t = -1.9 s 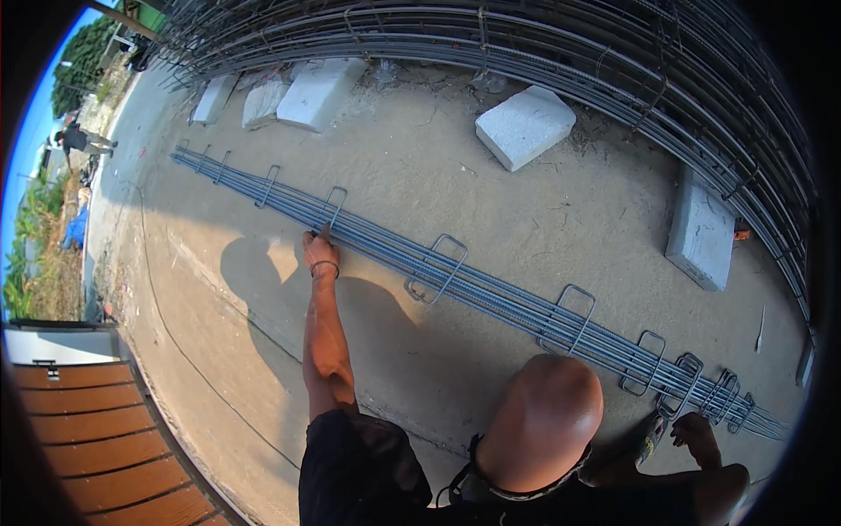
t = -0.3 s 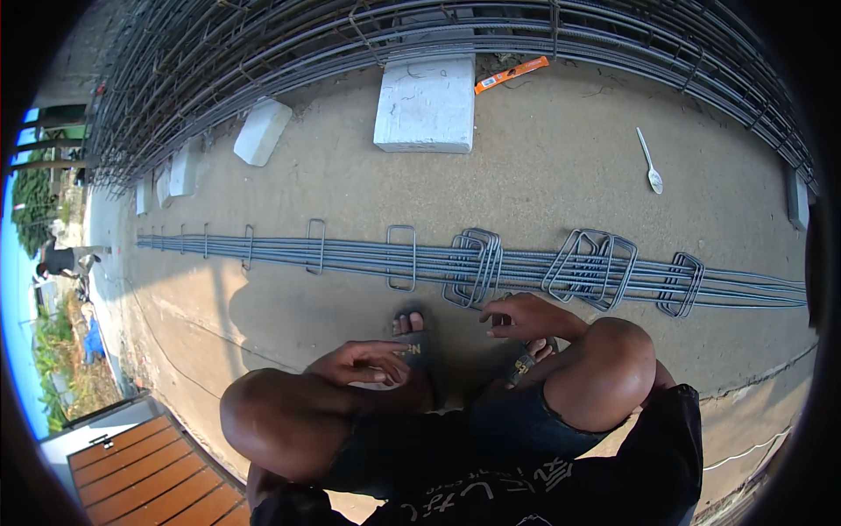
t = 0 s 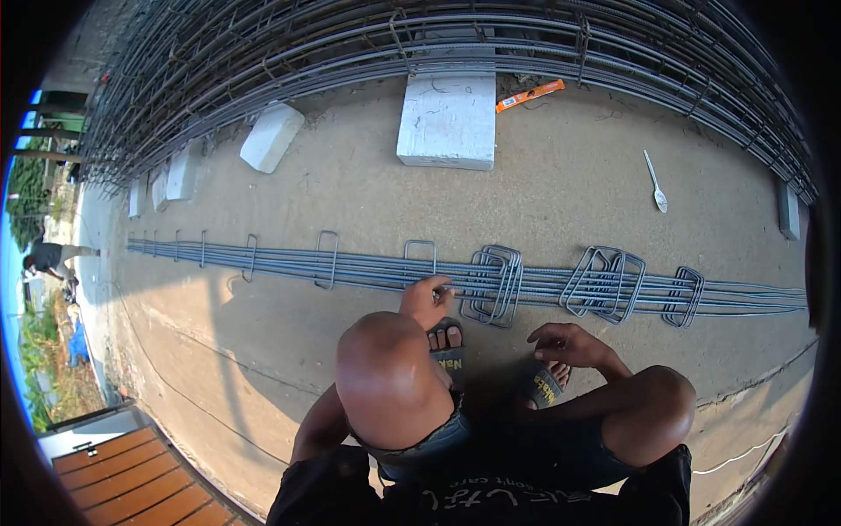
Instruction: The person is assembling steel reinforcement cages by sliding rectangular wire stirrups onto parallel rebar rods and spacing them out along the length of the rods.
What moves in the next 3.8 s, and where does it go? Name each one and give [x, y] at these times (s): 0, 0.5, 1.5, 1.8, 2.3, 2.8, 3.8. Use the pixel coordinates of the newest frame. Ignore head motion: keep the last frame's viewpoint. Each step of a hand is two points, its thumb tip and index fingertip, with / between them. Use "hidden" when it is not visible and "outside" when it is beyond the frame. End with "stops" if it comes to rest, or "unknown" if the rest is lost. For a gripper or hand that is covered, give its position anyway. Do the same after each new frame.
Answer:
left hand: [456, 298]/[455, 282] [448, 265]/[445, 246] [482, 300]/[482, 286] [568, 349]/[568, 343] [613, 296]/[613, 282] [654, 187]/[652, 176] [669, 273]/[669, 286]
right hand: [539, 357]/[534, 342] [556, 422]/[547, 415] [683, 304]/[692, 301] [679, 300]/[687, 291] [688, 291]/[682, 295] [692, 289]/[683, 293] [714, 292]/[712, 294]

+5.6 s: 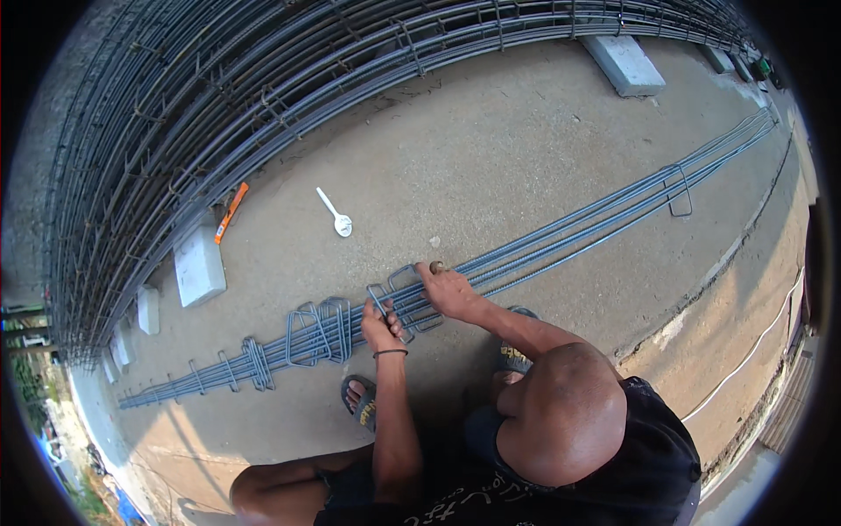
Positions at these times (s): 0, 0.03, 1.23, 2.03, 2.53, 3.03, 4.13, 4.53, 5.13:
rectangular wire stirrup: [415, 299] [416, 298] [586, 220] [657, 190] stops
rectangular wire stirrup: [389, 314] [389, 314] [384, 316] [394, 313] [417, 288] [502, 255] [550, 254] [642, 212] [642, 205]
bunch of wire stirrups: [335, 330] [335, 330] [335, 330] [335, 330] [343, 327] [347, 324] [461, 279] stops
left hand: [366, 298]/[389, 304] [366, 297]/[390, 304] [361, 294]/[383, 309] [381, 293]/[400, 302] [373, 298]/[363, 302] [370, 323]/[343, 323] [473, 268]/[470, 276] [466, 273]/[467, 279] [437, 267]/[450, 269]
right hand: [433, 285]/[429, 268] [434, 287]/[428, 270] [628, 203]/[630, 195] [621, 182]/[631, 181] [425, 292]/[429, 281] [516, 246]/[522, 239] [557, 233]/[568, 240] [654, 199]/[661, 205] [445, 293]/[465, 271]

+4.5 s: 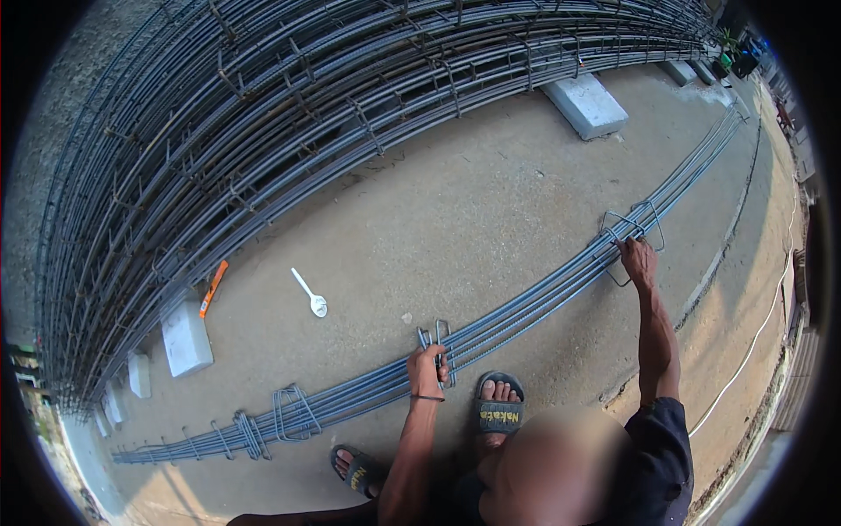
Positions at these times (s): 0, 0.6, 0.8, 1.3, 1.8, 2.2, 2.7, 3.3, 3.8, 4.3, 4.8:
bunch of wire stirrups: [436, 352] [432, 349] [433, 353] [442, 352] [434, 355] [435, 353] [517, 308] [589, 257] [587, 261] stops
rectangular wire stirrup: hidden hidden hidden hidden hidden hidden hidden [310, 408] [310, 408] [310, 403] [365, 371]
rectangular wire stirrup: hidden hidden hidden hidden hidden hidden hidden [287, 418] [287, 418] [301, 406] [297, 421]
left hand: [439, 346]/[441, 351] [410, 343]/[424, 342] [419, 341]/[427, 344] [426, 386]/[413, 342] [426, 382]/[419, 346] [421, 366]/[415, 348] [411, 373]/[413, 361] [401, 382]/[416, 341] [279, 421]/[272, 417] [313, 418]/[312, 415] [295, 410]/[303, 414]
right hand: [625, 241]/[633, 245] [420, 367]/[439, 343] [434, 357]/[447, 338] [443, 350]/[451, 339] [440, 356]/[443, 352] [436, 359]/[443, 353] [526, 308]/[534, 294] [543, 258]/[550, 243] [401, 403]/[400, 385] [315, 415]/[324, 403] [380, 374]/[387, 363]

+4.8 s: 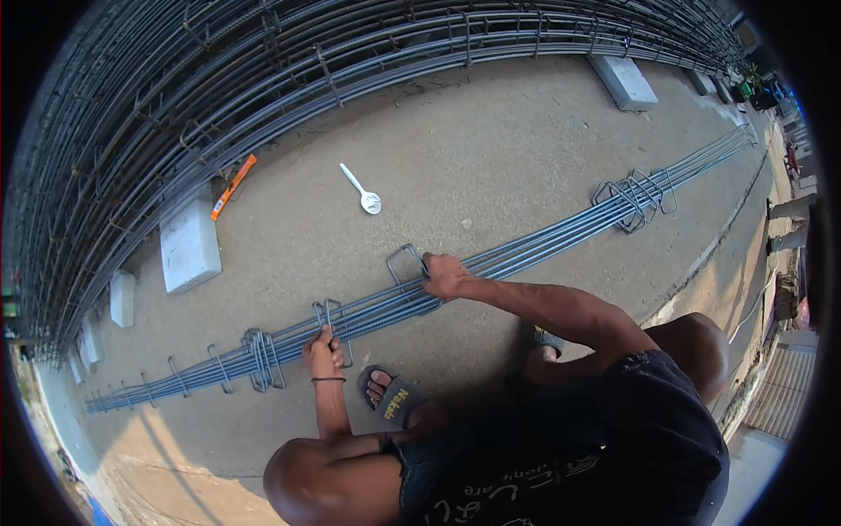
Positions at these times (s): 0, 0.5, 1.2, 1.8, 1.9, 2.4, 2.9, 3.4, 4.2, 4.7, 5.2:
rectangular wire stirrup: [413, 279] [587, 228] [600, 216] stops
rectangular wire stirrup: [335, 333] [350, 331] [365, 322] [395, 305] [421, 295] [552, 234] [543, 235] [547, 235] [542, 244] stops
rectangular wire stirrup: [328, 335] [344, 333] [359, 324] [331, 339] [329, 338] [362, 320] [439, 288] [462, 273] stops
rectangular wire stirrup: hidden hidden hidden hidden hidden hidden hidden hidden [269, 348] [374, 297] [335, 320]
left hand: [325, 323]/[333, 328] [343, 325]/[349, 328] [364, 315]/[363, 314] [320, 332]/[324, 332] [318, 331]/[323, 332] [366, 313]/[368, 320] [456, 279]/[453, 287] [481, 266]/[468, 268] [289, 353]/[285, 355] [396, 305]/[390, 301] [328, 336]/[326, 337]
right hand: [430, 282]/[435, 272] [602, 231]/[599, 226] [413, 300]/[414, 289] [398, 299]/[401, 292] [427, 287]/[431, 279] [561, 224]/[567, 223] [555, 228]/[560, 223] [557, 229]/[563, 221] [444, 278]/[428, 260] [500, 272]/[485, 258] [519, 271]/[508, 256]

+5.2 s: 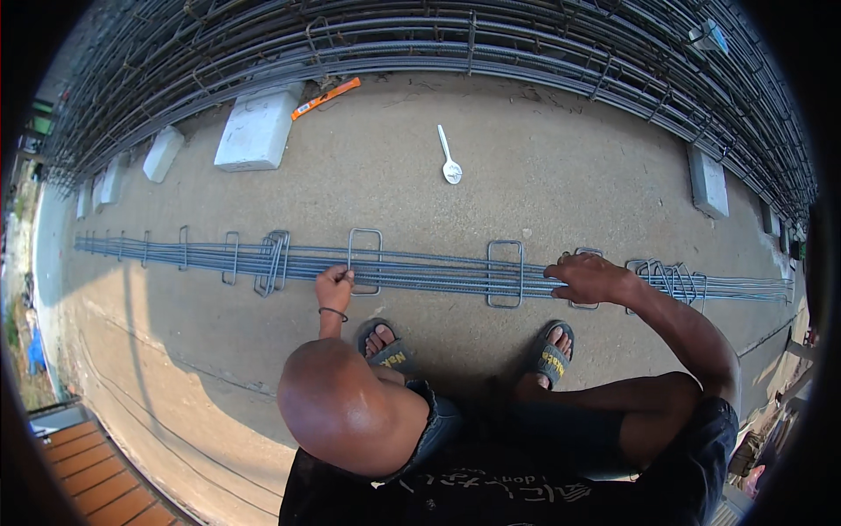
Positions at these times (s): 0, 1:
rectangular wire stirrup: [365, 262] [388, 266]
left hand: [352, 274]/[349, 273] [396, 283]/[391, 277]

